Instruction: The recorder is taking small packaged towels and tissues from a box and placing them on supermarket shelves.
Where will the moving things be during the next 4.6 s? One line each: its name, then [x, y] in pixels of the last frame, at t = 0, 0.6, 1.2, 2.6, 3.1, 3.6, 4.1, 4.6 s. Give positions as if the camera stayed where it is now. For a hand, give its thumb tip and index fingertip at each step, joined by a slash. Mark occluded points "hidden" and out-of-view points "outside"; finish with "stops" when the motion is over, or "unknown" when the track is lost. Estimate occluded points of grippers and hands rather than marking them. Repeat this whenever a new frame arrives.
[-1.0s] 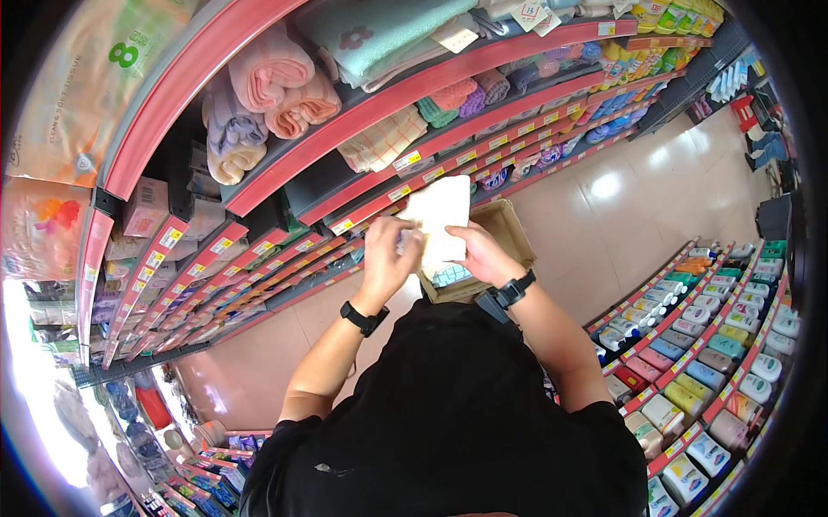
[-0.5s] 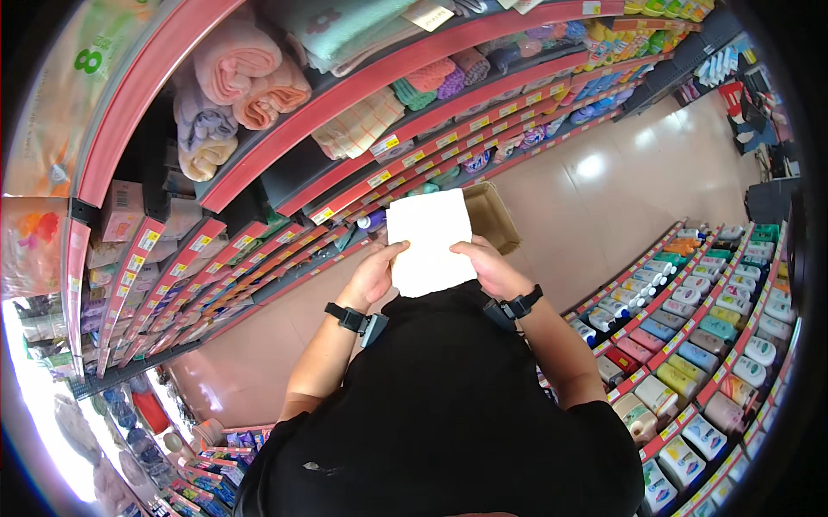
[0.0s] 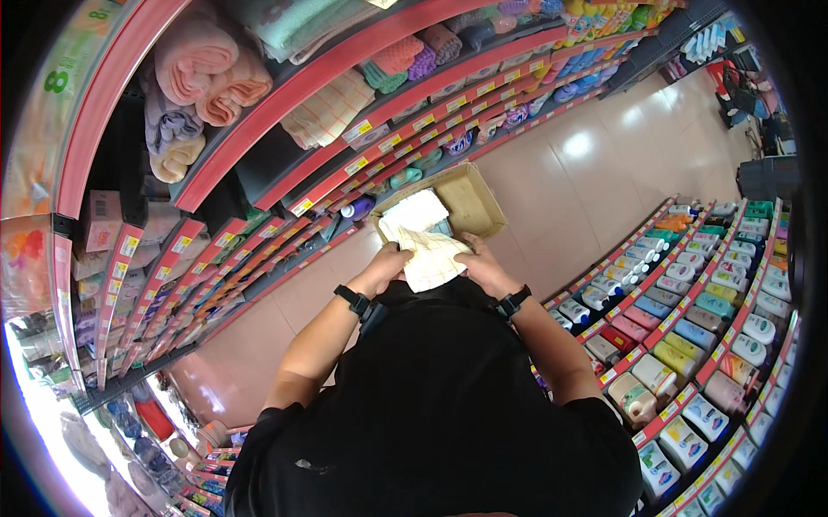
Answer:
cream checked towel: [431, 257] [448, 252] [457, 206] stops
left hand: [415, 251]/[417, 248] [433, 256]/[430, 253] [411, 251]/[411, 251] [383, 351]/[387, 355] [388, 336]/[391, 337] [437, 315]/[430, 313] [444, 318]/[441, 318] [416, 292]/[417, 293]
right hand: [457, 255]/[458, 243] [473, 255]/[467, 245] [488, 249]/[487, 237] [519, 287]/[518, 284] [527, 261]/[525, 258] [575, 245]/[573, 245] [544, 218]/[538, 216] [436, 136]/[429, 130]

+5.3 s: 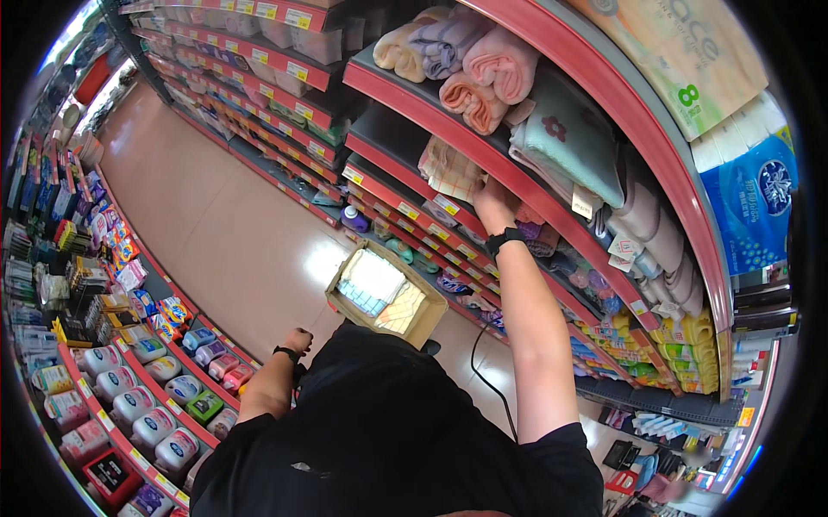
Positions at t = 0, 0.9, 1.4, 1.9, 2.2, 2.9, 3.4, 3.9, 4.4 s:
cream checked towel: [454, 169] [449, 227] [402, 285] [399, 316] [405, 307] stops
left hand: [310, 335]/[311, 338] [370, 261]/[378, 271] [388, 280]/[398, 265] [391, 310]/[380, 297] [388, 304]/[384, 293] [372, 296]/[377, 295] [365, 295]/[370, 294] [359, 291]/[364, 290] [356, 292]/[361, 291]
right hand: [479, 180]/[493, 170] [464, 245]/[463, 224] [422, 297]/[423, 280] [410, 336]/[408, 324] [423, 344]/[430, 335] [453, 270]/[457, 254] [467, 183]/[482, 163] [430, 155]/[456, 136] [466, 158]/[473, 157]

